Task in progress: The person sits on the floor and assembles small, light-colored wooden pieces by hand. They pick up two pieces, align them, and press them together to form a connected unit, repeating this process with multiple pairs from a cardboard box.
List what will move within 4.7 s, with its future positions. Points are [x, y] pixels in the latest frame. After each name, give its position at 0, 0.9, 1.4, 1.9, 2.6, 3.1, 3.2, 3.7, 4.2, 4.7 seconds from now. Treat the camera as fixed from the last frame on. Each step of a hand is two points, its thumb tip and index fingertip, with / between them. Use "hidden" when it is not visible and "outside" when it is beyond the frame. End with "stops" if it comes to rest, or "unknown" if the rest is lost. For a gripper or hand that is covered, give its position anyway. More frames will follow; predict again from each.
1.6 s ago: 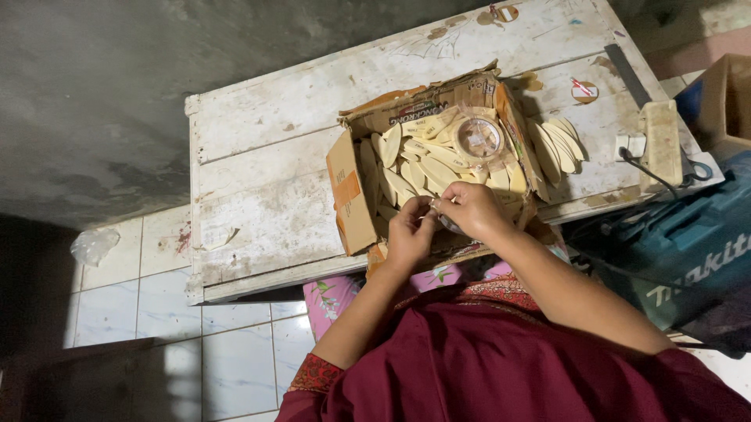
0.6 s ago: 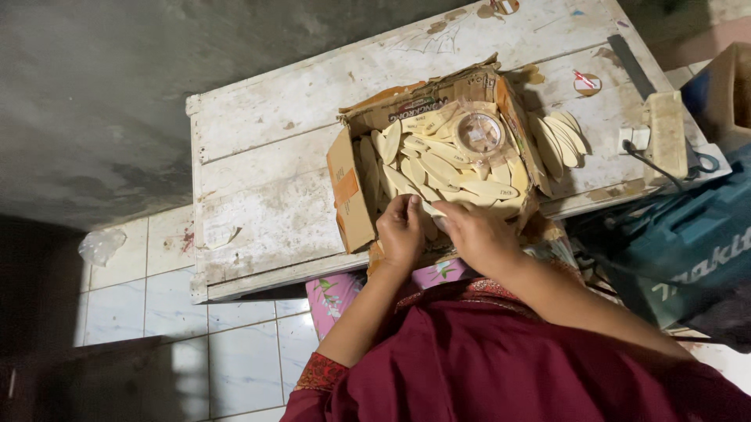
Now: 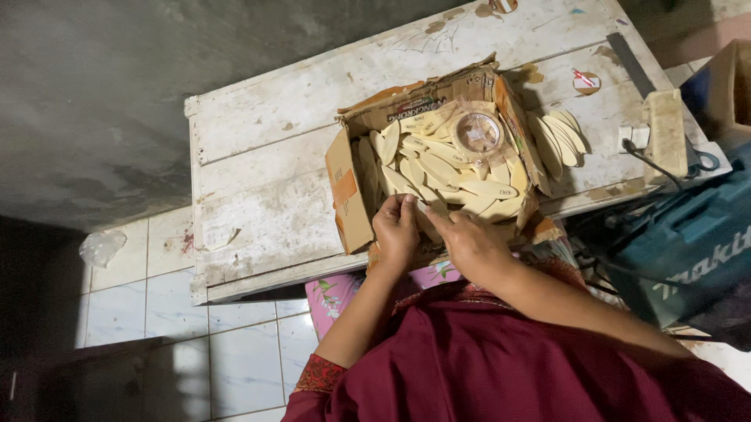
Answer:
left hand: [407, 195]/[415, 201] [407, 196]/[414, 201] [405, 196]/[412, 201] [409, 195]/[414, 202] [422, 204]/[422, 200] [421, 202]/[421, 199] [417, 201]/[416, 200] [414, 197]/[414, 196] stops
right hand: [443, 228]/[431, 217] [442, 238]/[427, 215] [441, 237]/[426, 214] [442, 237]/[428, 213] [448, 235]/[435, 209] [446, 234]/[432, 209] [443, 235]/[429, 211] [442, 232]/[433, 215] [441, 238]/[430, 219] [447, 243]/[431, 216]

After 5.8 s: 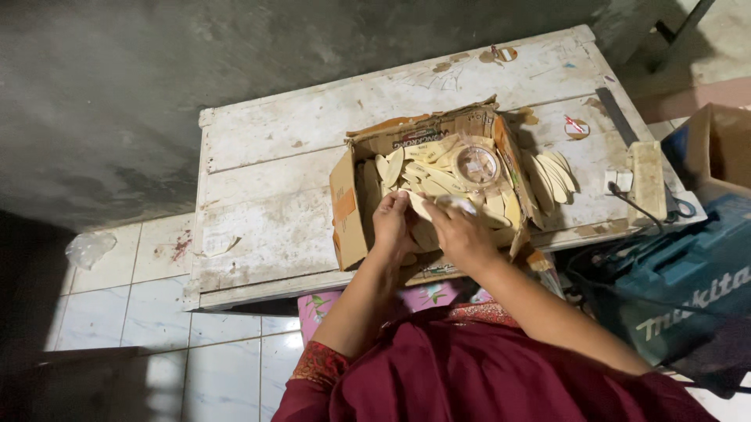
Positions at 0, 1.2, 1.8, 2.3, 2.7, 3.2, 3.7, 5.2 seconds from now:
thin roll of tape: [461, 213] [459, 226] [466, 224] [465, 226] stops
left hand: [400, 195]/[403, 195] [400, 201]/[403, 202] [406, 200]/[409, 206] [416, 205]/[414, 212] [426, 213]/[419, 212] [415, 207]/[409, 207] [415, 207]/[410, 206] [433, 213]/[426, 202]
right hand: [430, 218]/[420, 198] [440, 238]/[427, 218] [443, 239]/[432, 218] [445, 238]/[430, 219] [445, 238]/[433, 218] [440, 233]/[431, 217] [443, 241]/[430, 221] [445, 238]/[437, 225]

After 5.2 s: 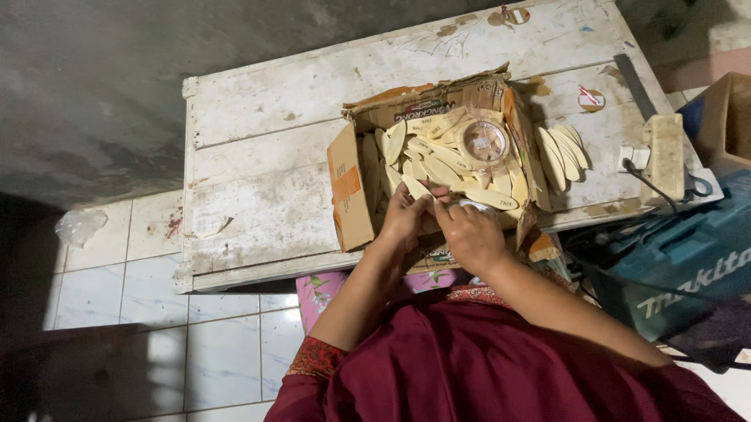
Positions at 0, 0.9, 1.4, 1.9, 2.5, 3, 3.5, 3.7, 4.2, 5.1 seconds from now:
left hand: [437, 196]/[429, 184] [421, 191]/[417, 191] [421, 193]/[416, 192] [419, 190]/[415, 190] [412, 181]/[420, 188] [422, 189]/[416, 190] [423, 185]/[414, 189] [423, 184]/[413, 190] [428, 188]/[425, 190] [436, 196]/[430, 188]

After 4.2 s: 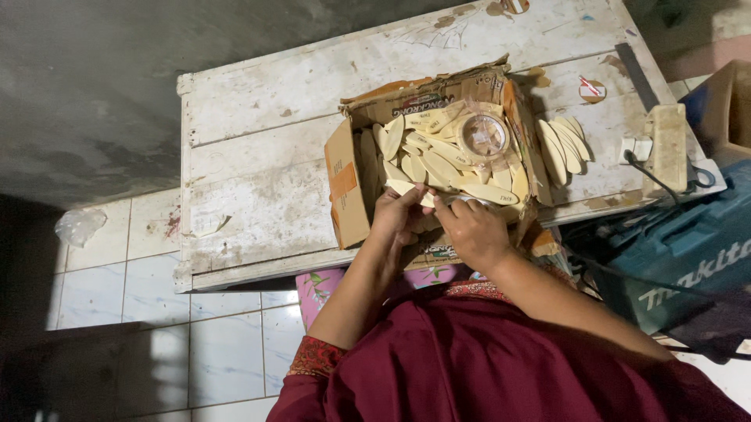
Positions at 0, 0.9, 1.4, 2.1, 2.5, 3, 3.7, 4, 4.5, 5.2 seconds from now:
thin roll of tape: [472, 210] [467, 208] [464, 207] [463, 207] [466, 202] [459, 209] [458, 204] [456, 206] stops
left hand: [427, 184]/[424, 186] [435, 192]/[429, 184] [422, 186]/[418, 184] [419, 185]/[412, 184] [419, 186]/[412, 183] [423, 187]/[416, 185] [425, 187]/[419, 186] [432, 191]/[427, 195] [432, 190]/[428, 197] [439, 198]/[431, 205]
right hand: [444, 215]/[436, 200] [438, 212]/[438, 203] [446, 215]/[435, 200] [447, 214]/[428, 195] [449, 218]/[429, 196] [443, 209]/[439, 194] [440, 207]/[441, 199] [432, 207]/[435, 198] [430, 208]/[432, 201] [440, 209]/[442, 209]

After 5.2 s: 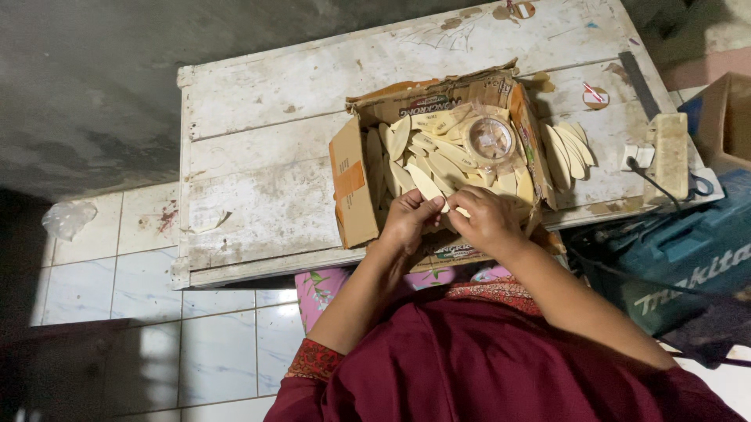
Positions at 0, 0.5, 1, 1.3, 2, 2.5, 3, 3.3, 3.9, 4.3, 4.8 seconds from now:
leaf-shaped pale wooden piece: [426, 185] [429, 186] [431, 190] [443, 198] [459, 198] [458, 202] [444, 193] [426, 196] [424, 186] stops
thin roll of tape: [464, 212] [465, 203] [466, 195] [466, 202] [482, 192] [486, 192] [486, 189] [472, 195] stops
left hand: [445, 200]/[437, 206] [446, 201]/[438, 207] [450, 203]/[441, 210] [452, 215]/[447, 218] [456, 213]/[452, 212] [453, 209]/[454, 208] [445, 197]/[437, 191] [441, 192]/[435, 195] [444, 200]/[437, 207] stops
right hand: [448, 210]/[450, 210] [453, 217]/[456, 216] [447, 224]/[457, 183] [448, 233]/[456, 187] [463, 199]/[481, 172] [476, 192]/[488, 173] [475, 191]/[495, 171] [456, 202]/[469, 181] [458, 202]/[462, 181] [459, 206]/[460, 182] [458, 200]/[460, 179]

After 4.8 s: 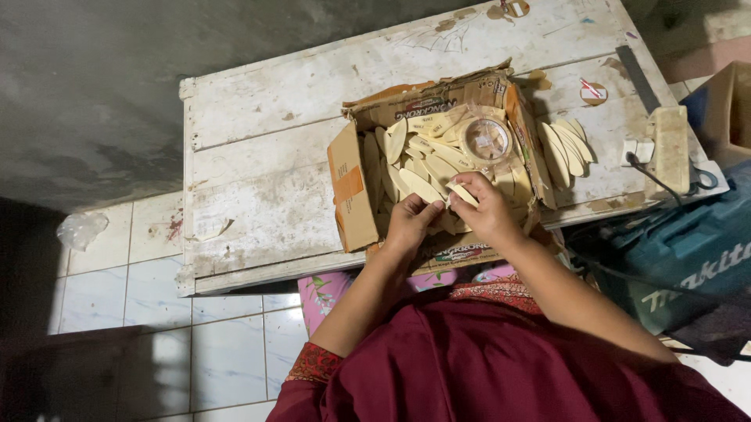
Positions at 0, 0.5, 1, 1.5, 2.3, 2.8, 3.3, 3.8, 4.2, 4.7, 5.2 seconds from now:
leaf-shaped pale wooden piece: [421, 188] [425, 188] [427, 188] [427, 188] [442, 192] [422, 186] [445, 216] hidden hidden hidden [446, 217]
left hand: [441, 202]/[437, 207] [441, 204]/[437, 209] [442, 205]/[438, 212] [445, 205]/[439, 216] [447, 210]/[445, 220] [442, 206]/[431, 212] [442, 210]/[445, 194] [447, 206]/[444, 204] [444, 211]/[437, 211] [440, 202]/[443, 200] [435, 205]/[445, 202]
right hand: [455, 200]/[456, 179] [452, 208]/[452, 180] [450, 211]/[442, 186] [448, 209]/[440, 192] [453, 218]/[469, 176] [470, 197]/[475, 173] [466, 202]/[469, 178] [465, 208]/[467, 186] [460, 215]/[460, 193] [461, 225]/[453, 197] [470, 200]/[460, 192]

